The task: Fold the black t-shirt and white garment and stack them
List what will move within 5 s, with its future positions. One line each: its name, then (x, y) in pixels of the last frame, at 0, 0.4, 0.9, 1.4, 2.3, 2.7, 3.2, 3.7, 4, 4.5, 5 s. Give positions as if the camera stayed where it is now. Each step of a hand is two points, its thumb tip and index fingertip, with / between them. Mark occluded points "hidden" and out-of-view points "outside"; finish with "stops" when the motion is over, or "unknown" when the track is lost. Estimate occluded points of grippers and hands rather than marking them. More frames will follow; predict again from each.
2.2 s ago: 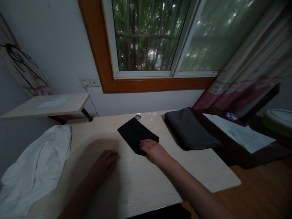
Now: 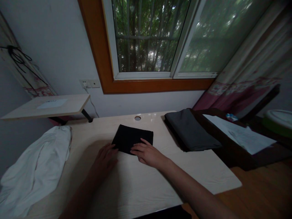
folded black t-shirt: (132, 140) (132, 141) (137, 138) (139, 140) (137, 153) (138, 151) (133, 150) (133, 144) (135, 145) (141, 142) (142, 146)
left hand: (114, 159)/(118, 149) (116, 158)/(119, 146) (116, 158)/(118, 146) (123, 153)/(128, 143) (119, 143)/(115, 136) (120, 148)/(115, 136) (116, 144)/(111, 136) (112, 142)/(110, 136) (114, 143)/(118, 139) (125, 156)/(131, 154) (128, 160)/(132, 161)
right hand: (139, 157)/(130, 153) (143, 155)/(136, 151) (152, 148)/(147, 144) (153, 148)/(148, 146) (146, 142)/(149, 127) (148, 137)/(150, 126) (135, 162)/(130, 149) (144, 149)/(138, 146) (148, 148)/(142, 146) (152, 137)/(150, 133) (145, 141)/(147, 130)

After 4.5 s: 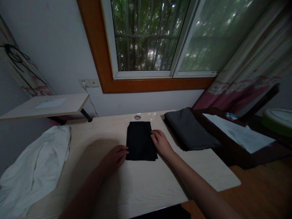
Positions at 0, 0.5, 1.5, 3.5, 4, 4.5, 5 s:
folded black t-shirt: (141, 141) (141, 146) (133, 155) (189, 126) stops
left hand: (125, 156)/(130, 154) (128, 160)/(132, 160) (118, 144)/(113, 134) (120, 147)/(121, 140) (120, 148)/(123, 143) (121, 148)/(123, 144) (122, 149)/(124, 145)
right hand: (152, 136)/(149, 132) (145, 140)/(147, 130) (136, 149)/(136, 134) (191, 115)/(191, 107) (190, 119)/(192, 115) (192, 121)/(197, 115) (170, 119)/(170, 113)

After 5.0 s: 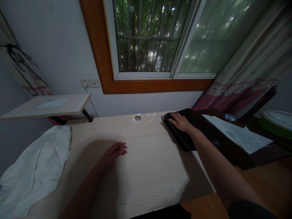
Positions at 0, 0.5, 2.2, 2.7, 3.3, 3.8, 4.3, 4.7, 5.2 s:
white garment: (43, 159) (43, 159) hidden (48, 160) (116, 160) (117, 160) (125, 155) (135, 152) (127, 149)
right hand: (170, 119)/(170, 114) (173, 118)/(173, 113) (150, 144)/(145, 138) (150, 144)/(145, 138) (150, 144)/(145, 137) (141, 157)/(138, 142) (145, 138)/(142, 138) (148, 138)/(145, 137) (155, 133)/(153, 130)

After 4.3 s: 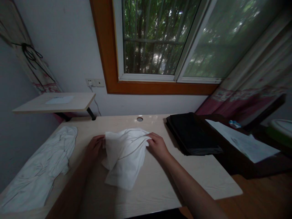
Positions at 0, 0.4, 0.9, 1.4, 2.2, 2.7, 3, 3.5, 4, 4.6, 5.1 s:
white garment: (126, 155) (136, 153) (129, 149) (131, 146) (134, 145) (134, 145) (135, 143) (137, 145) (133, 140) (141, 140) (143, 145)
left hand: (101, 140)/(104, 137) (114, 153)/(123, 146) (96, 143)/(95, 141) unknown
right hand: (147, 139)/(143, 139) (150, 140)/(146, 138) (157, 135)/(155, 131) (143, 151)/(141, 150) (149, 141)/(146, 132) (156, 136)/(152, 128) (159, 133)/(155, 124) (125, 145)/(125, 135) (141, 114)/(140, 117) (150, 129)/(151, 119) (153, 139)/(151, 132)

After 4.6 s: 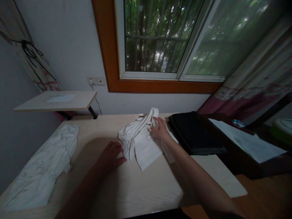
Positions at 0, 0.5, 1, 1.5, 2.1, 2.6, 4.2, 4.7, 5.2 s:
white garment: (144, 139) (146, 144) (143, 149) (142, 150) (145, 164) (143, 170) (143, 165) stops
left hand: (123, 158)/(123, 152) (119, 154)/(122, 153) (88, 140)/(87, 138) unknown
right hand: (152, 128)/(153, 118) (156, 138)/(154, 131) (171, 128)/(170, 125) (156, 132)/(152, 128) (151, 152)/(148, 152) (150, 138)/(150, 139) (143, 134)/(138, 129) (137, 145)/(134, 146) (140, 145)/(136, 147)

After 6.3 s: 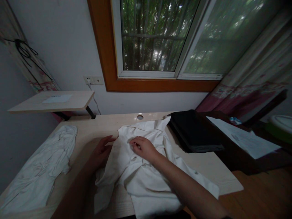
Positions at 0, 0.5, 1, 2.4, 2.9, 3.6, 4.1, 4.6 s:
white garment: (143, 165) (146, 167) (145, 167) (152, 168) (148, 162) (142, 173) (134, 174) (136, 153)
left hand: (113, 147)/(111, 138) (118, 151)/(114, 148) (113, 151)/(110, 146) (144, 156)/(149, 141) (106, 127)/(103, 134) (114, 153)/(111, 136) (98, 149)/(103, 138) (82, 142)/(84, 133)
right hand: (133, 146)/(129, 146) (119, 157)/(126, 156) (132, 148)/(132, 150) unknown

